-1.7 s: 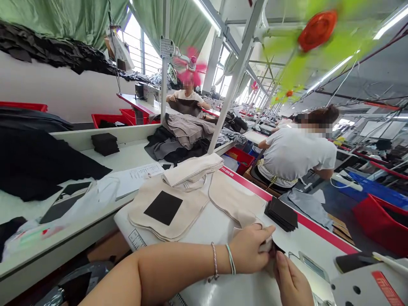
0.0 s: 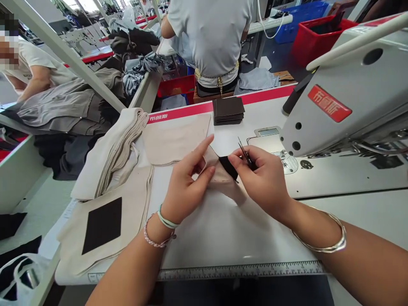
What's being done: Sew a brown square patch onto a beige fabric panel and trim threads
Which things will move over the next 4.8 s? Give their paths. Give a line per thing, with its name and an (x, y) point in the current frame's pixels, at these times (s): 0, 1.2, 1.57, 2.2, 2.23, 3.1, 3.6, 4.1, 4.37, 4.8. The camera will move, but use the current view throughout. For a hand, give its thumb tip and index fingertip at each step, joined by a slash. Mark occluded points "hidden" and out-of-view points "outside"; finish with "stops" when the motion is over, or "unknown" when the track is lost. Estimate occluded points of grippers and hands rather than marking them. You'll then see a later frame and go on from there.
beige fabric panel with brown patch: (220, 168) (198, 158) (199, 160) (199, 161) (199, 162) (201, 165) (202, 165) (210, 174) (208, 169) (205, 168)
black thread snips: (247, 157) (226, 175) (228, 178) (228, 177) (228, 177) (223, 173) stops
left hand: (214, 167)/(214, 137) (204, 167)/(199, 138) (205, 170)/(202, 142) (206, 171)/(205, 144) (205, 170)/(206, 143) (204, 171)/(209, 144) (205, 172)/(211, 146) (209, 172)/(216, 143) (205, 171)/(211, 143) (204, 172)/(210, 144)
right hand: (231, 156)/(233, 165) (228, 180)/(205, 164) (228, 179)/(207, 167) (228, 179)/(208, 166) (228, 179)/(208, 166) (223, 175)/(208, 174) (226, 172)/(218, 176) unknown

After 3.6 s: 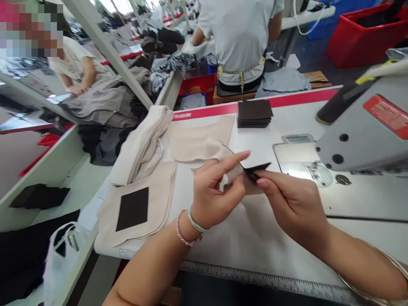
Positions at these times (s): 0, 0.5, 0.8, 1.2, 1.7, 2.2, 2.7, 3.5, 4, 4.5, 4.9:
beige fabric panel with brown patch: (237, 170) (247, 180) (242, 174) (239, 173) (242, 179) (244, 180) (247, 181) (253, 183) (255, 183) (252, 186) (248, 184)
black thread snips: (256, 177) (257, 178) (257, 178) (256, 179) (265, 179) (276, 178) (288, 177) (300, 175) (299, 178) (290, 177) (291, 175)
left hand: (240, 177)/(250, 152) (245, 178)/(256, 150) (238, 176)/(249, 149) (238, 177)/(249, 150) (239, 178)/(250, 150) (241, 178)/(252, 149) (240, 178)/(252, 150) (245, 176)/(247, 148) (246, 172)/(239, 147) (244, 166)/(237, 150) (241, 163)/(238, 158)

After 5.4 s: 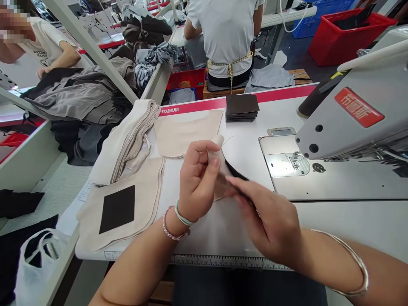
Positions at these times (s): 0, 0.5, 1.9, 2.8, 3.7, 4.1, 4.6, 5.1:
beige fabric panel with brown patch: (222, 170) (224, 164) (228, 170) (231, 171) (235, 182) (237, 187) stops
black thread snips: (245, 196) (244, 180) (245, 175) (250, 175) (256, 179) (256, 176) (262, 169) (259, 174)
left hand: (220, 158)/(220, 152) (220, 163)/(219, 162) (224, 167)/(233, 152) (227, 168)/(234, 152) (232, 169)/(226, 158) (233, 165)/(227, 159) (227, 164)/(219, 162) (231, 160)/(216, 161)
right hand: (244, 204)/(229, 186) (239, 183)/(229, 179) (249, 176)/(243, 194) (244, 174)/(235, 180) (241, 175)/(243, 177) (242, 175)/(242, 177) (249, 170)/(249, 174) (245, 172)/(247, 175)

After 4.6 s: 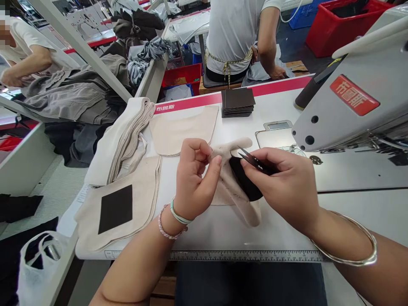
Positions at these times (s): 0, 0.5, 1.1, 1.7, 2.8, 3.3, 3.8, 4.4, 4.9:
beige fabric panel with brown patch: (235, 178) (233, 180) (227, 168) (232, 163) (232, 168) (226, 161) (233, 157) (233, 154) (229, 156)
black thread snips: (258, 163) (254, 168) (277, 151) (285, 140) (305, 188) (244, 171) (245, 175) (249, 173) (256, 166)
left hand: (222, 159)/(213, 157) (226, 155)/(211, 156) (227, 152)/(226, 153) (230, 162)/(226, 178) (220, 152)/(217, 167) (219, 157)/(219, 170) (219, 161)/(218, 176) (221, 163)/(221, 177) (227, 163)/(224, 178)
right hand: (244, 165)/(244, 168) (240, 167)/(242, 169) (251, 151)/(261, 161) (247, 149)/(273, 151) (264, 178)/(246, 156) (234, 175)/(229, 186) (236, 178)/(234, 194) (238, 176)/(239, 193) (241, 167)/(239, 182)

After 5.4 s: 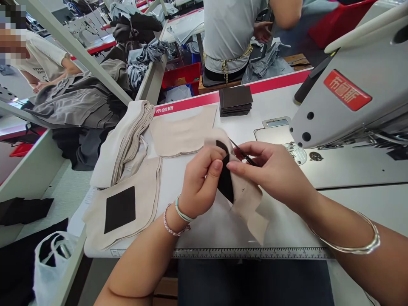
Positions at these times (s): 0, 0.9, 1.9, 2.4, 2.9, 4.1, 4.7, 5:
beige fabric panel with brown patch: (236, 180) (237, 186) (220, 174) (220, 174) (223, 175) (227, 167) (233, 167) (233, 163)
black thread snips: (245, 157) (251, 158) (238, 179) (238, 180) (242, 179) (247, 174) (259, 157) (283, 144)
left hand: (223, 161)/(222, 173) (226, 165)/(227, 172) (214, 166)/(216, 172) (213, 167)/(215, 172) (215, 169)/(217, 174) (221, 173)/(225, 177) (219, 163)/(221, 170) (215, 157)/(214, 166)
right hand: (226, 166)/(230, 156) (239, 159)/(239, 156) (234, 180)/(234, 197) (234, 183)/(234, 200) (237, 183)/(236, 201) (225, 179)/(230, 173) (225, 168)/(235, 156) (240, 152)/(257, 156)

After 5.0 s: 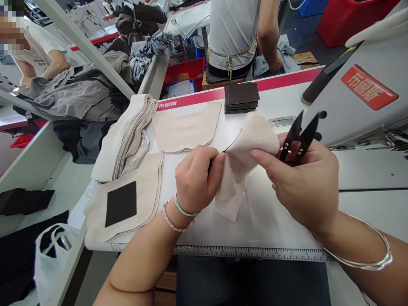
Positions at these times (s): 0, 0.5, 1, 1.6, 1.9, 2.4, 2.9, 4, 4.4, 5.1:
beige fabric panel with brown patch: (241, 162) (249, 164) (249, 170) (242, 190) (229, 185) (230, 177) (229, 176) (229, 176) (236, 182) (242, 174)
black thread snips: (296, 143) (266, 144) (276, 140) (267, 144) (271, 180) (247, 184) (248, 183) (246, 170) (269, 141) (266, 142)
left hand: (222, 154)/(221, 164) (231, 160)/(232, 163) (222, 158)/(227, 159) (237, 173)/(235, 182) (226, 167)/(227, 174) (221, 170)/(223, 175) (222, 171)/(225, 175) (222, 171)/(226, 176) (228, 171)/(232, 175) (229, 159)/(231, 156)
right hand: (249, 151)/(266, 155) (232, 173)/(238, 171) (244, 155)/(249, 162) (240, 153)/(250, 158) (269, 167)/(253, 165) (241, 185)/(243, 207) (241, 186)/(245, 209) (247, 171)/(238, 182) (241, 149)/(256, 147) (238, 159)/(250, 171)

